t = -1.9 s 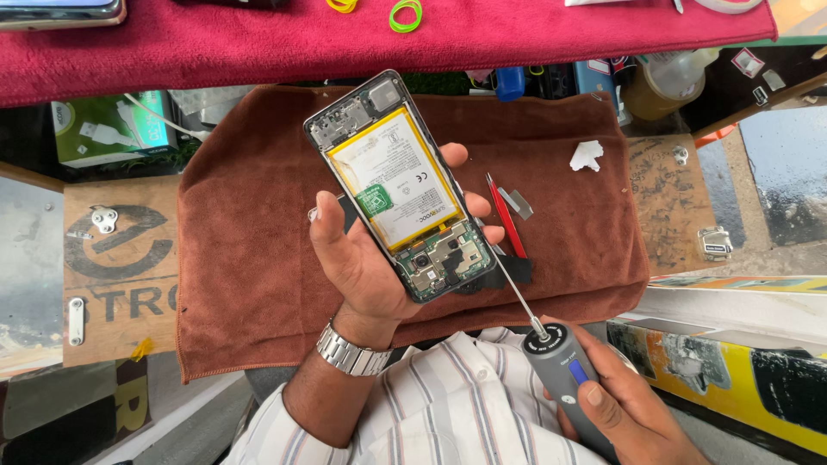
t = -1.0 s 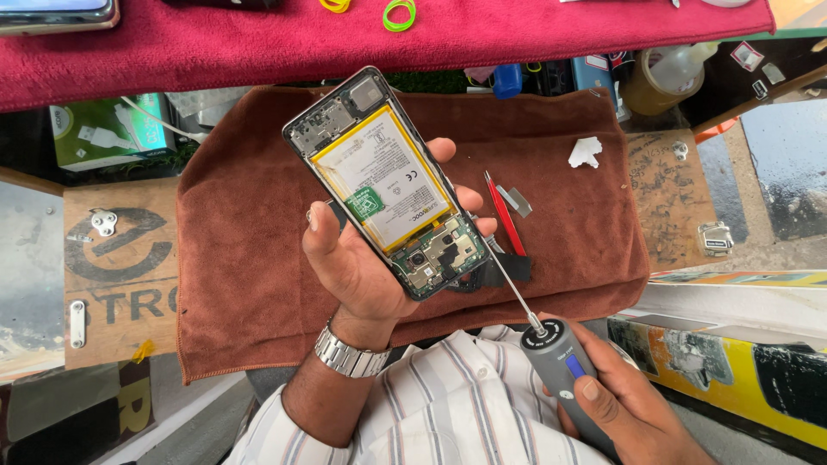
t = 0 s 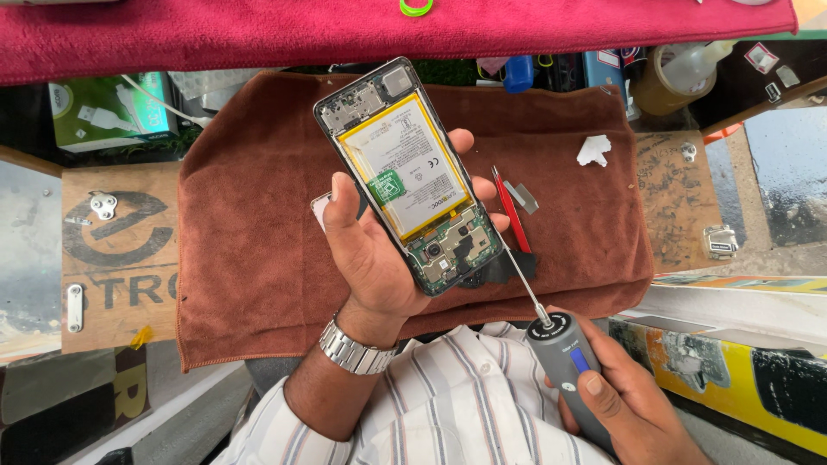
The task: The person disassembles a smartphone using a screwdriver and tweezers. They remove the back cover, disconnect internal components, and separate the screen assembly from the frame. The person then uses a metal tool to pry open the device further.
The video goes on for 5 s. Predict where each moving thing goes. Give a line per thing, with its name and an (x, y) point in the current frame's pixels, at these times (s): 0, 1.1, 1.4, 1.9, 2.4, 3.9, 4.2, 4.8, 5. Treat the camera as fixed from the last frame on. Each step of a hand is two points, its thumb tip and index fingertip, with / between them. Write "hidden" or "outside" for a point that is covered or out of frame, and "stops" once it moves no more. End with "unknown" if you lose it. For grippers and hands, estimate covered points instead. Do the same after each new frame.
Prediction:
opened smartphone with exposed battery: (408, 174) (381, 167) (384, 167) (389, 170) (390, 172) (393, 277) (378, 275) (286, 262) (232, 249)
small black bottom cover plate: (351, 105) (329, 104) (333, 104) (342, 100) (341, 101) (435, 244) (413, 235) (316, 204) (225, 185)
left hand: (327, 179)/(426, 129) (323, 187)/(401, 120) (323, 182)/(413, 126) (318, 170)/(417, 123) (317, 168)/(415, 127) (389, 266)/(392, 246) (367, 264)/(369, 238) (283, 249)/(284, 231) (223, 235)/(215, 212)
right hand: (588, 365)/(562, 324) (587, 363)/(564, 331) (585, 363)/(561, 327) (584, 366)/(560, 327) (590, 364)/(560, 327) (607, 359)/(567, 325) (606, 356)/(564, 325) (600, 350)/(561, 323) (592, 351)/(555, 321)

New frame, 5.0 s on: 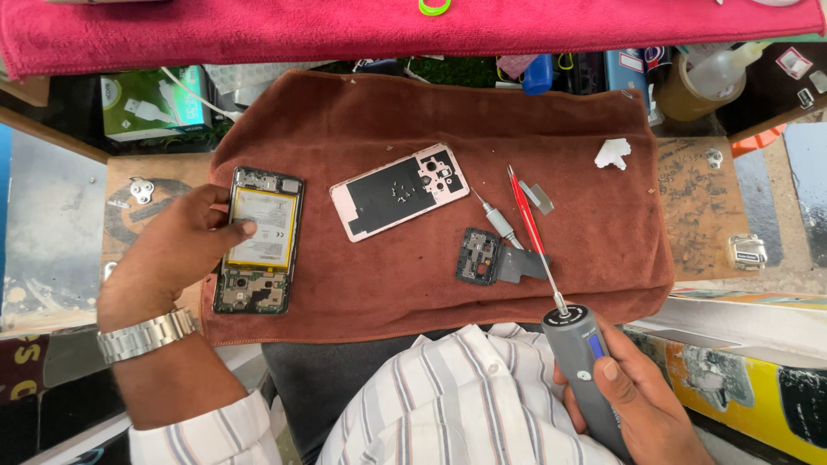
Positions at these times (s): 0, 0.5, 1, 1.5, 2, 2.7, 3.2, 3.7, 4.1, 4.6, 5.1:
opened smartphone with exposed battery: (261, 240) (290, 233) (265, 238) stops
gray electric screwdriver tool: (581, 358) (587, 357) (588, 354) (558, 353) (554, 353) (559, 345) (559, 343) (565, 340) (565, 338) (569, 336) (574, 336)
black motherboard cover with flap: (496, 260) (496, 260) (505, 260) (483, 207) (480, 209) (485, 209) (488, 209) (486, 210) (490, 212) stops
small black bottom cover plate: (257, 180) (288, 179) (280, 178) stops
left hand: (252, 227)/(246, 206) (310, 214)/(272, 153) (490, 265)/(501, 235) (467, 208)/(475, 174) (467, 210)/(464, 189) (475, 208)/(472, 198) (476, 210)/(475, 201) (474, 211)/(469, 200) (479, 213)/(477, 204) stops
right hand: (608, 356)/(572, 325) (612, 353)/(579, 321) (623, 349)/(590, 321) (551, 375)/(570, 300) (548, 369)/(565, 296) (552, 363)/(575, 294) (553, 361)/(575, 293) (558, 359)/(582, 293) (561, 356)/(582, 291) (563, 355)/(587, 288) (568, 352)/(592, 288)

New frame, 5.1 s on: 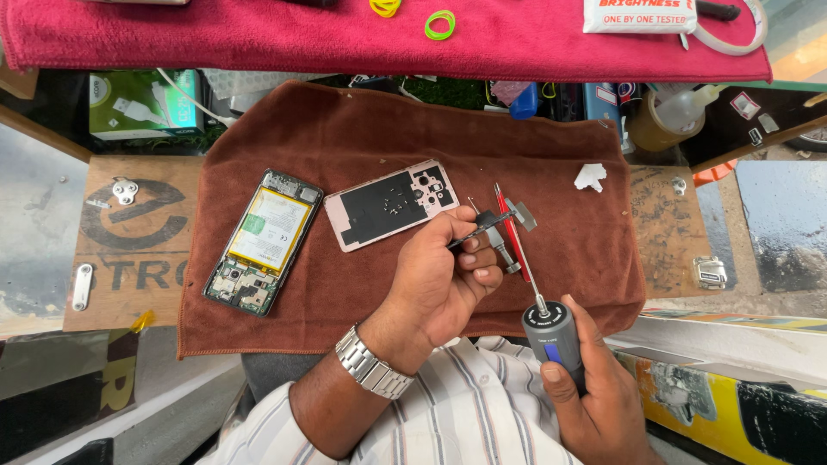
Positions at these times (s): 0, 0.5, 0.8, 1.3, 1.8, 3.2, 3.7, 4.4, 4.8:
gray electric screwdriver tool: (554, 346) (545, 351) (546, 352) (542, 353) (542, 352) (554, 352) (544, 382) (616, 332) (627, 262)
black motherboard cover with flap: (482, 227) (479, 230) (479, 230) (480, 230) (480, 229) (427, 258) stops
left hand: (470, 227)/(468, 219) (470, 230)/(468, 223) (471, 229)/(469, 222) (472, 230)/(470, 223) (472, 228)/(470, 221) (502, 217)/(515, 229) (386, 172)/(407, 175) (159, 125)/(192, 152) (13, 226)/(38, 229)
right hand: (550, 361)/(571, 301) (539, 370)/(560, 306) (542, 369)/(561, 306) (536, 370)/(555, 306) (535, 369)/(554, 306) (531, 373)/(567, 303) (532, 405)/(551, 328) (655, 331)/(580, 281) (667, 258)/(600, 226)

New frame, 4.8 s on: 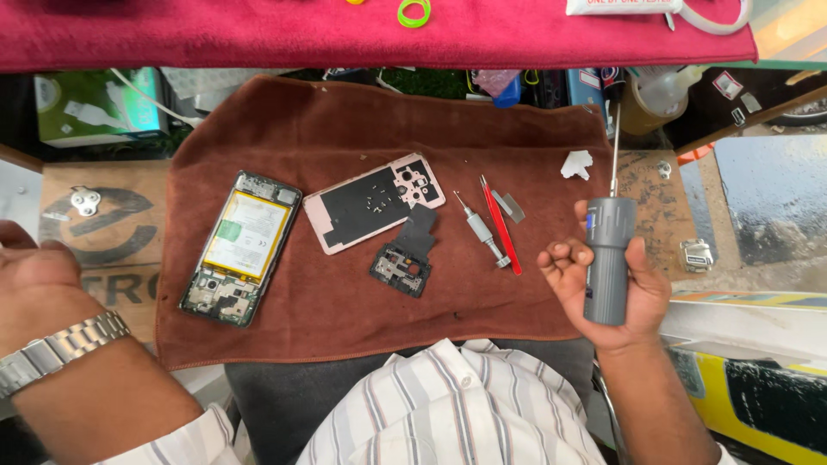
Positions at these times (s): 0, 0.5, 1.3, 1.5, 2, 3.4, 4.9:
opened smartphone with exposed battery: (243, 248) (243, 248) (243, 248) (243, 248) (243, 248) (250, 287) (420, 417)
gray electric screwdriver tool: (609, 248) (612, 224) (645, 219) (668, 221) (621, 196) (569, 230) (569, 230)
red tweezers: (501, 227) (501, 227) (501, 227) (501, 227) (501, 227) (571, 261) (602, 325)
small black bottom cover plate: (260, 186) (260, 186) (260, 186) (260, 186) (260, 186) (248, 209) (493, 361)
left hand: outside/(7, 254) (40, 162)/(49, 166) (457, 297)/(445, 247) (435, 287)/(420, 243) (429, 289)/(420, 248) (261, 264)/(247, 251) (444, 339)/(497, 340)
right hand: (647, 242)/(581, 213) (643, 224)/(587, 193) (638, 224)/(576, 193) (640, 228)/(578, 196) (577, 192)/(559, 178) (576, 231)/(565, 218) (569, 337)/(567, 315)

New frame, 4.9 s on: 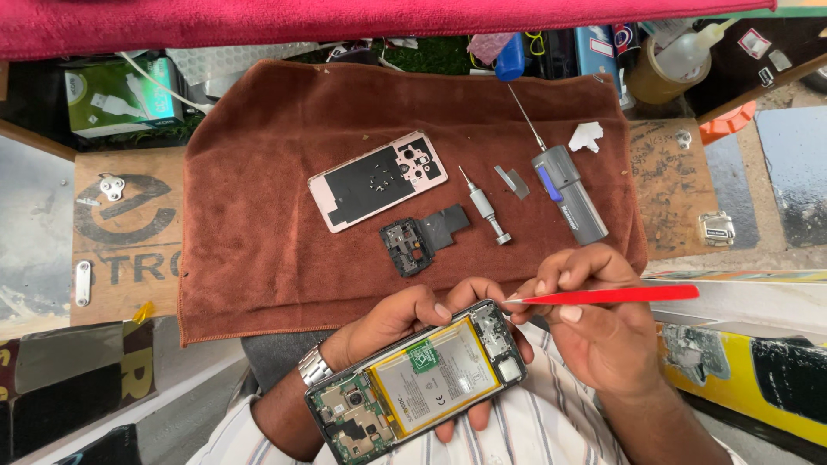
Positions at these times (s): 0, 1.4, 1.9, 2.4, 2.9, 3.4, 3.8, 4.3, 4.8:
opened smartphone with exposed battery: (417, 384) (412, 368) (405, 339) (401, 331) (403, 332) (392, 309) (378, 283) (326, 279) (272, 262)
red tweezers: (607, 296) (566, 271) (569, 278) (554, 274) (554, 275) (565, 275) (543, 237) (463, 245) (400, 257)
black motherboard cover with flap: (420, 239) (420, 239) (420, 239) (420, 239) (420, 239) (420, 239) (420, 239) (420, 239) (396, 260)
small black bottom cover plate: (492, 331) (469, 371) (461, 316) (455, 302) (455, 300) (453, 285) (430, 240) hidden hidden
left hand: (443, 309)/(498, 311) (445, 293)/(492, 308) (419, 259)/(467, 248) (406, 252)/(454, 239) (410, 256)/(455, 240) (390, 237)/(429, 219) (360, 218)/(400, 202) (320, 215)/(340, 196) (239, 200)/(281, 173)
right hand: (571, 307)/(570, 285) (552, 291)/(548, 267) (551, 295)/(550, 271) (528, 290)/(530, 271) (525, 289)/(528, 273) (529, 284)/(543, 271) (516, 241)/(524, 233) (454, 263)/(446, 240) (425, 295)/(401, 246)

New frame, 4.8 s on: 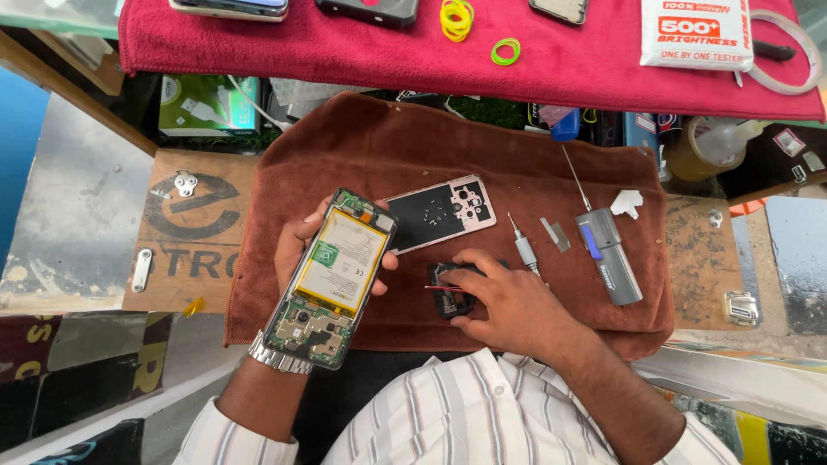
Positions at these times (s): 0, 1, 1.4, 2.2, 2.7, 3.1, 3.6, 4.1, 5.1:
opened smartphone with exposed battery: (332, 276) (409, 276) (492, 294) (479, 294) (475, 296) (475, 295) (465, 368) stops
red tweezers: (448, 288) (525, 273) (510, 345) (484, 364) (482, 359) (483, 364) (659, 326) (640, 348) (632, 363)
black motherboard cover with flap: (452, 291) (426, 225) stops
left hand: (313, 215)/(352, 196) (391, 215)/(431, 197) (485, 240)/(505, 227) (472, 247)/(476, 228) (469, 249)/(464, 229) (472, 250)/(470, 232) (489, 303)/(543, 314) (486, 307)/(547, 324) (491, 306)/(531, 326)
right hand: (462, 328)/(444, 277) (493, 292)/(494, 274) (488, 331)/(495, 314) (482, 338)/(487, 324) (486, 336)/(489, 327) (488, 335)/(488, 323) (695, 313)/(646, 334) (583, 342)/(587, 328) (568, 347)/(570, 329)

